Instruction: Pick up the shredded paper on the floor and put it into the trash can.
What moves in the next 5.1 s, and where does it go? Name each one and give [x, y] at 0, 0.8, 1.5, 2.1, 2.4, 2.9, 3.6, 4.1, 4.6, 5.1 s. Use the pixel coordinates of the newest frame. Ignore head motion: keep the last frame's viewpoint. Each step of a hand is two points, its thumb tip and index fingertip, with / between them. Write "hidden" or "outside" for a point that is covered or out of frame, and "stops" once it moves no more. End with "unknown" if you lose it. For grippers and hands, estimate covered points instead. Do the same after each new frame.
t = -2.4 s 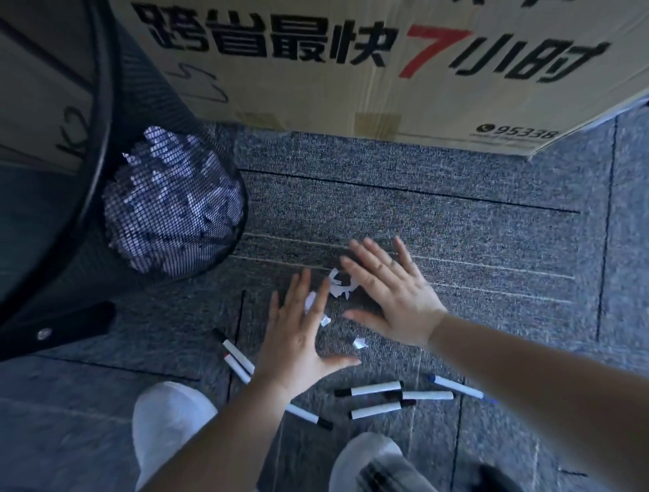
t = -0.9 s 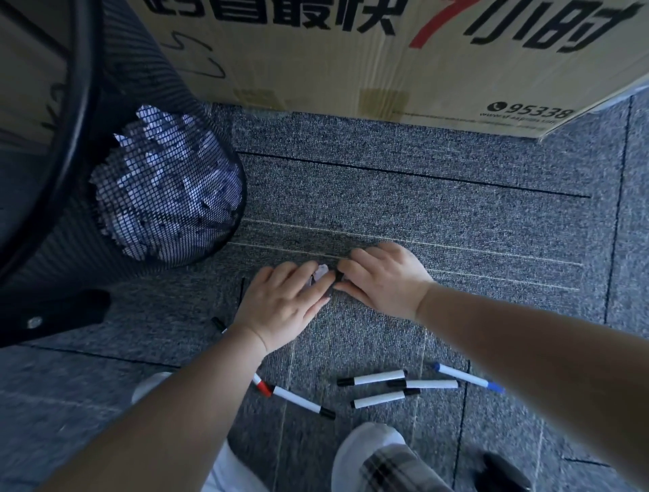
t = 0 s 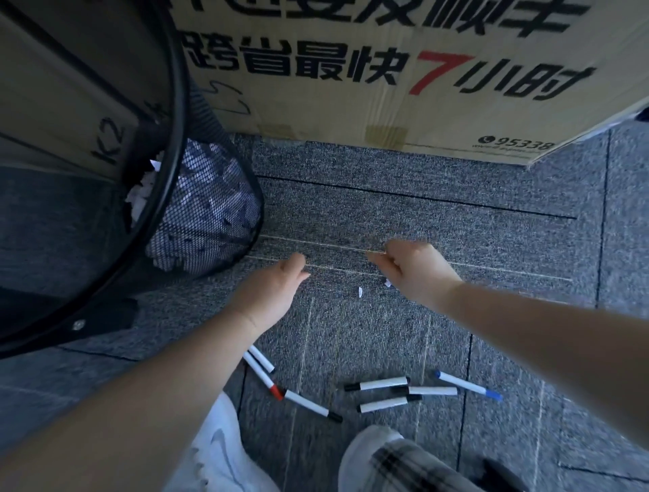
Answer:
left hand: [305, 276]/[295, 269] [355, 288]/[348, 270] [337, 259]/[334, 265] [328, 252]/[330, 257] [334, 232]/[336, 237] [326, 12]/[300, 21] outside outside outside [27, 199]/outside
right hand: [373, 254]/[392, 269] [396, 278]/[411, 283] [389, 286]/[398, 290] [405, 275]/[404, 285] [433, 245]/[435, 260] [428, 44]/[474, 52] outside outside outside [148, 165]/outside

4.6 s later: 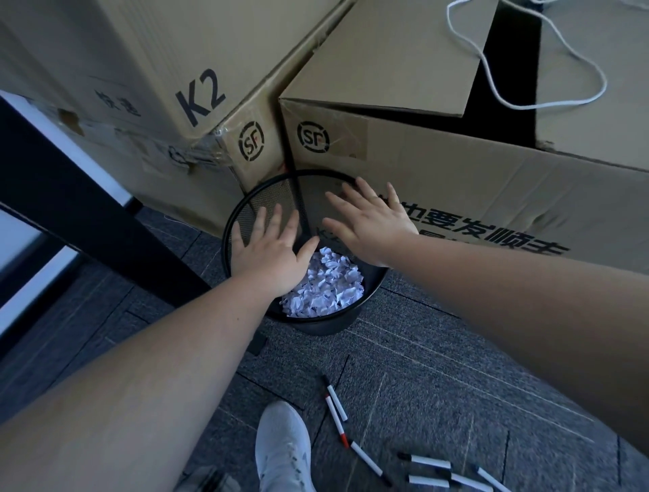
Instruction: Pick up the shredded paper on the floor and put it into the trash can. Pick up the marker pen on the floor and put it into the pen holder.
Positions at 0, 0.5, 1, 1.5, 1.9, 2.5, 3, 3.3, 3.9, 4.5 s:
white marker with blue cap: [491, 480] [491, 480] [491, 480] [491, 480] [470, 446] [464, 446] [443, 425] [424, 414] [391, 394] [360, 377]
white marker with red cap: [337, 420] [337, 420] [337, 420] [337, 420] [337, 420] [337, 420] [337, 420] [337, 420] [337, 420] [339, 406]
white marker with black cap: [467, 482] [467, 482] [467, 482] [467, 482] [467, 482] [462, 452] [439, 423] [397, 405] hidden hidden
white marker with black cap: [426, 461] [426, 461] [426, 461] [426, 461] [439, 461] [443, 456] [405, 422] [348, 388] [330, 398] [333, 400]
white marker with black cap: [433, 482] [433, 482] [433, 482] [433, 482] [433, 482] [447, 485] hidden hidden hidden hidden
white marker with black cap: [370, 462] [370, 462] [370, 462] [370, 462] [370, 462] [370, 462] [370, 462] [370, 462] [371, 426] hidden
white marker with black cap: [335, 399] [335, 399] [335, 399] [335, 399] [335, 399] [335, 399] [335, 399] [335, 399] [335, 399] [349, 395]
left hand: [317, 235]/[295, 207] [406, 283]/[387, 230] [422, 394]/[405, 348] [442, 451]/[428, 420] [431, 458]/[434, 451] outside/[442, 470] [404, 432]/[399, 418] [354, 401]/[345, 385] [347, 414]/[327, 409] [343, 411]/[333, 412]
right hand: [326, 219]/[329, 188] [406, 278]/[405, 234] [448, 428]/[434, 385] [494, 471]/[484, 462] [470, 448]/[468, 444] [479, 462]/[465, 450] [447, 427]/[445, 434] [402, 417]/[397, 418] [372, 433]/[375, 434] [353, 374]/[361, 382]

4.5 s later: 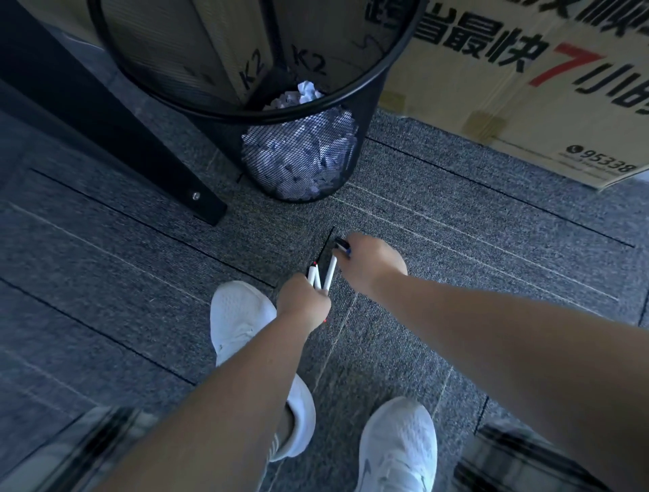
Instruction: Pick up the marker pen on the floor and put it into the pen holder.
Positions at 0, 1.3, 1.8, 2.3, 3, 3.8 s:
white marker with blue cap: [346, 250] [567, 205] hidden hidden hidden hidden
white marker with red cap: [317, 282] [362, 139] hidden hidden hidden hidden
white marker with black cap: [331, 269] [482, 104] hidden hidden hidden hidden
left hand: [323, 287]/[311, 289] [380, 130]/[348, 142] unknown
right hand: [337, 245]/[347, 255] [450, 118]/[466, 131] unknown

